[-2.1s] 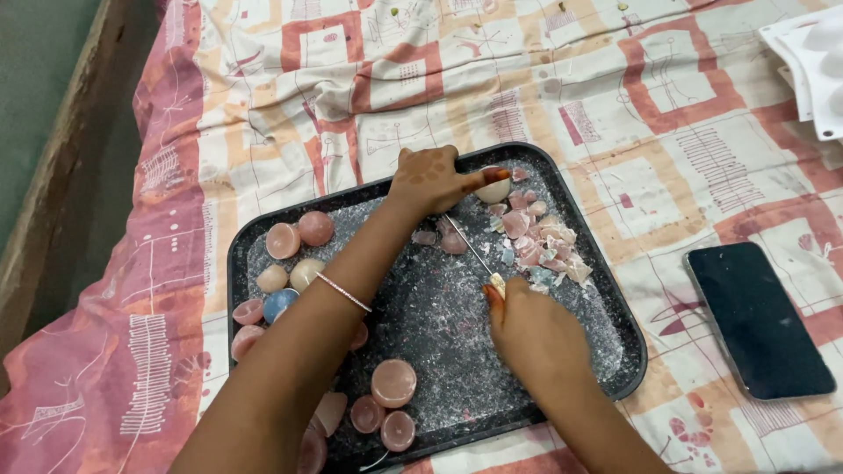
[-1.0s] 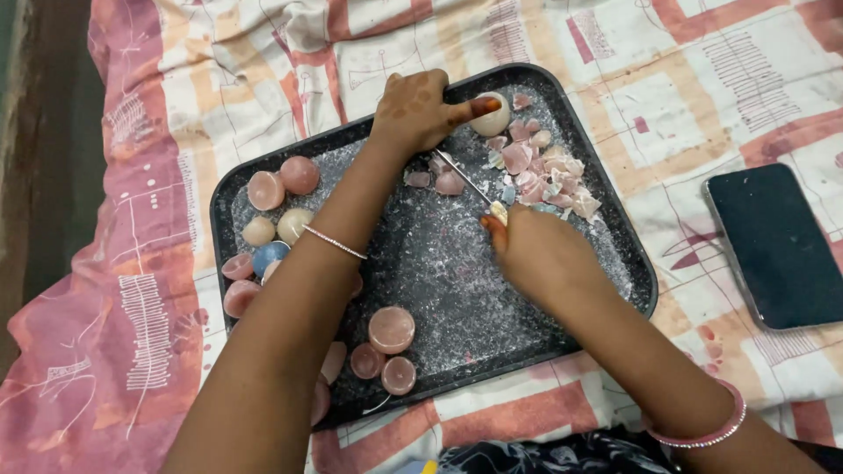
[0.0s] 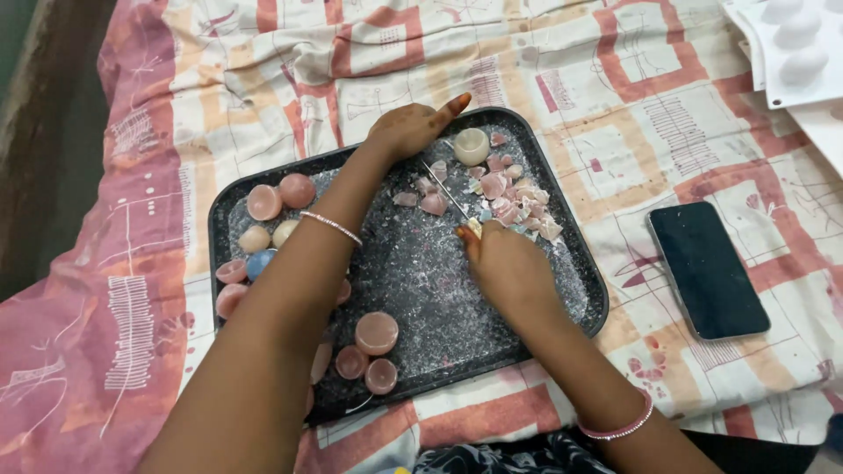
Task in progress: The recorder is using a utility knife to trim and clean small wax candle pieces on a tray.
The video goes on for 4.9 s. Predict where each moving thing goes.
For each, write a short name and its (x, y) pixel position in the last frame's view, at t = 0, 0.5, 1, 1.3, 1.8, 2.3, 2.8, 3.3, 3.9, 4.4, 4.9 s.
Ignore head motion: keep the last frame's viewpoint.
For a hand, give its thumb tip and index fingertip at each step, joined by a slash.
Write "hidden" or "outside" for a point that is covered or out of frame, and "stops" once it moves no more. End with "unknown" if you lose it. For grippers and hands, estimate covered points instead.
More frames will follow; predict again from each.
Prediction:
knife with cream handle: (465, 217) (460, 220) (468, 207) (458, 199) (445, 180) (425, 178) (419, 181) (414, 185) (421, 180) stops
pink wax candle fragment: (433, 204) (433, 204) (445, 218) (452, 227) (417, 186) (409, 184) (408, 181) (408, 183) (411, 174) (409, 171) (413, 159)
left hand: (465, 101)/(434, 137) (412, 82)/(405, 108) (426, 219)/(422, 188) (454, 257)/(448, 228) (393, 189)/(409, 204) (385, 184)/(401, 186) (379, 179)/(393, 179) (383, 185)/(398, 187) (387, 174)/(404, 189) (383, 174)/(398, 180) (385, 178)/(405, 173)
right hand: (463, 230)/(489, 246) (463, 237)/(480, 252) (469, 224)/(487, 258) (469, 227)/(478, 252) (446, 185)/(434, 197) (405, 189)/(431, 187) (393, 207)/(439, 200) (386, 211)/(432, 197) (397, 196)/(442, 199) (397, 197)/(444, 193) (394, 189)/(441, 196)

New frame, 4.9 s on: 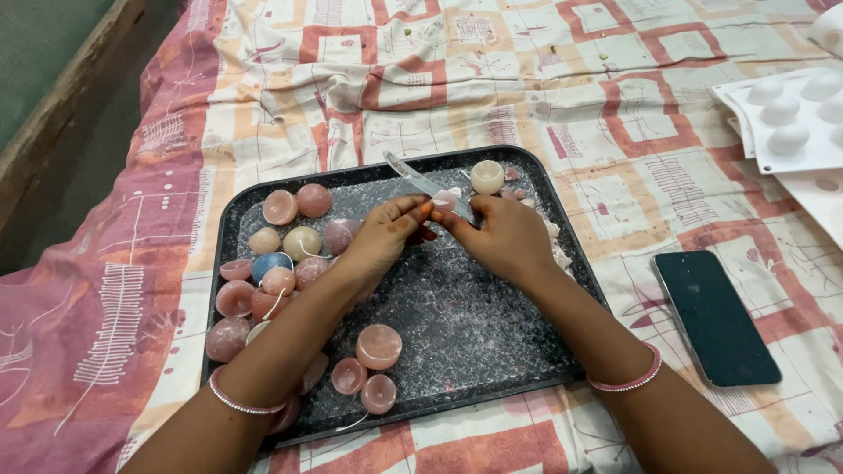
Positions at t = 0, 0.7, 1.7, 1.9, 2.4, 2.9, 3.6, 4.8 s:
knife with cream handle: (461, 208) (460, 206) (446, 210) stops
pink wax candle fragment: (444, 200) (442, 206) (443, 224) (443, 225) (451, 229) (444, 222) hidden (445, 220)
left hand: (426, 206)/(443, 206) (422, 204)/(437, 207) (419, 221)/(435, 218) (422, 217)/(438, 220) (433, 220)/(443, 229) (428, 217)/(445, 219) (457, 225)/(454, 219) (453, 227)/(463, 230)
right hand: (437, 216)/(475, 232) (434, 221)/(476, 233) (429, 237)/(465, 231) (423, 238)/(468, 229) (433, 235)/(463, 226) (424, 232)/(459, 224) (441, 245)/(459, 227) (447, 233)/(465, 224)

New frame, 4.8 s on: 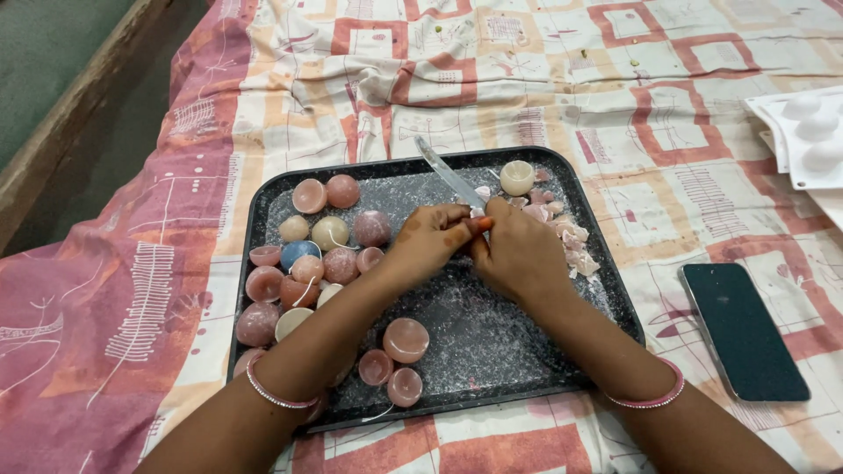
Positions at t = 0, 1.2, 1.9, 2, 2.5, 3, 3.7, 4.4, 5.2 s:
knife with cream handle: (476, 201) (483, 208) (493, 198) (499, 207) (498, 186) (490, 205) (486, 204) stops
left hand: (484, 222)/(492, 225) (470, 214)/(479, 215) (461, 216)/(469, 201) (459, 220)/(466, 203) (462, 206)/(465, 199) (454, 198)/(467, 202) (466, 208)/(472, 215) (461, 196)/(467, 204) (458, 196)/(462, 202)
right hand: (477, 228)/(495, 220) (470, 227)/(496, 218) (490, 197)/(513, 229) (483, 202)/(514, 217) (508, 191)/(513, 197) (462, 224)/(506, 220) (464, 230)/(502, 224) (474, 221)/(497, 211) (465, 220)/(501, 218)

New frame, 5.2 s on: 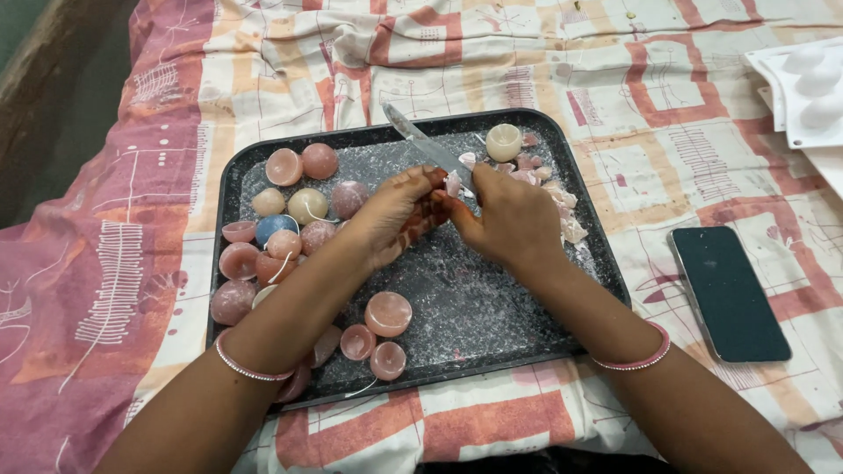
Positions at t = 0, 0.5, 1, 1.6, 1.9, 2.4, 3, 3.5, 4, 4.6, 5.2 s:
knife with cream handle: (462, 175) (461, 177) (453, 169) (453, 187) (480, 163) (491, 184) (491, 190) (474, 192) (483, 181) (484, 187) (482, 192)
pink wax candle fragment: (453, 184) (464, 194) (458, 189) (461, 192) (461, 237) stops
left hand: (437, 173)/(442, 178) (446, 183)/(456, 189) (443, 178)/(448, 188) (436, 181)/(449, 185) (434, 178)/(447, 176) (429, 179)/(422, 156) (432, 188)/(435, 177) (426, 185)/(431, 175) (455, 243)/(454, 191) (453, 230)/(445, 181) (456, 231)/(435, 180)
right hand: (444, 199)/(483, 195) (447, 206)/(489, 199) (443, 197)/(474, 191) (441, 197)/(472, 202) (484, 159)/(501, 190) (505, 202)/(513, 186) (495, 204)/(502, 195) (480, 206)/(487, 198) (491, 189)/(498, 177) (489, 196)/(502, 190) (489, 205)/(486, 181)

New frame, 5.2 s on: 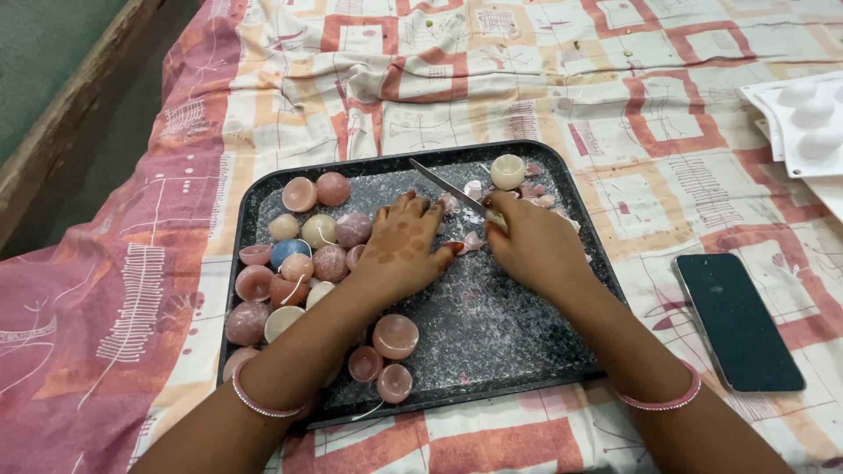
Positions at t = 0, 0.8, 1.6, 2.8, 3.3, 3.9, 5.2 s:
left hand: (459, 249)/(440, 201) (458, 250)/(436, 202) (456, 248)/(452, 221) (487, 131)/(442, 150) (478, 143)/(437, 164) (483, 152)/(437, 170) (487, 155)/(433, 167)
right hand: (490, 224)/(487, 202) (482, 237)/(490, 220) (487, 231)/(489, 218) (490, 242)/(501, 235) (491, 242)/(499, 235) (497, 241)/(499, 236) (491, 247)/(489, 235)

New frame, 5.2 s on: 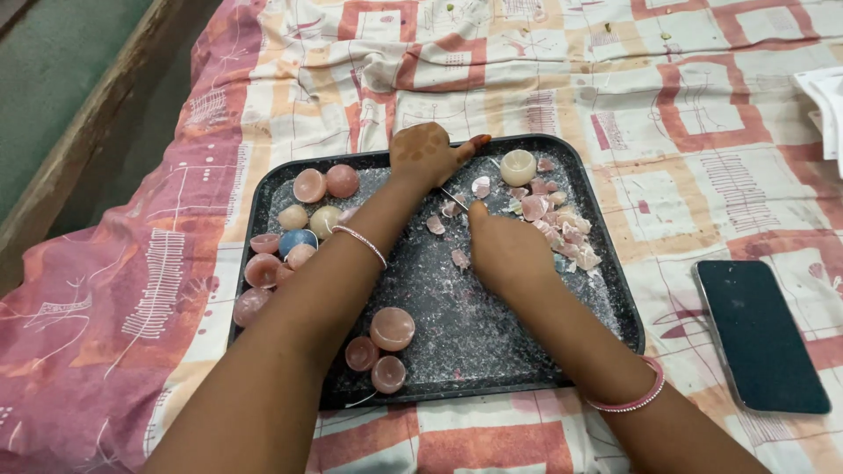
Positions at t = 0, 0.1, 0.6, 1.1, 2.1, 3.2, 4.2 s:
knife with cream handle: (468, 209) (466, 210) (462, 209) (471, 205) (469, 188) (490, 171) (496, 173)
pink wax candle fragment: (449, 208) (449, 208) (449, 208) (449, 208) (450, 185) (448, 188) (464, 175)
left hand: (489, 142)/(437, 154) (489, 142)/(437, 155) (484, 143)/(435, 158) (479, 140)/(448, 152) (458, 177)/(465, 181) (449, 176)/(468, 178) (450, 165)/(468, 159)
right hand: (487, 237)/(486, 225) (485, 238)/(485, 226) (481, 233)/(481, 223) (487, 232)/(488, 218) (473, 208)/(488, 209) (475, 176)/(491, 172) (457, 188)/(498, 196)

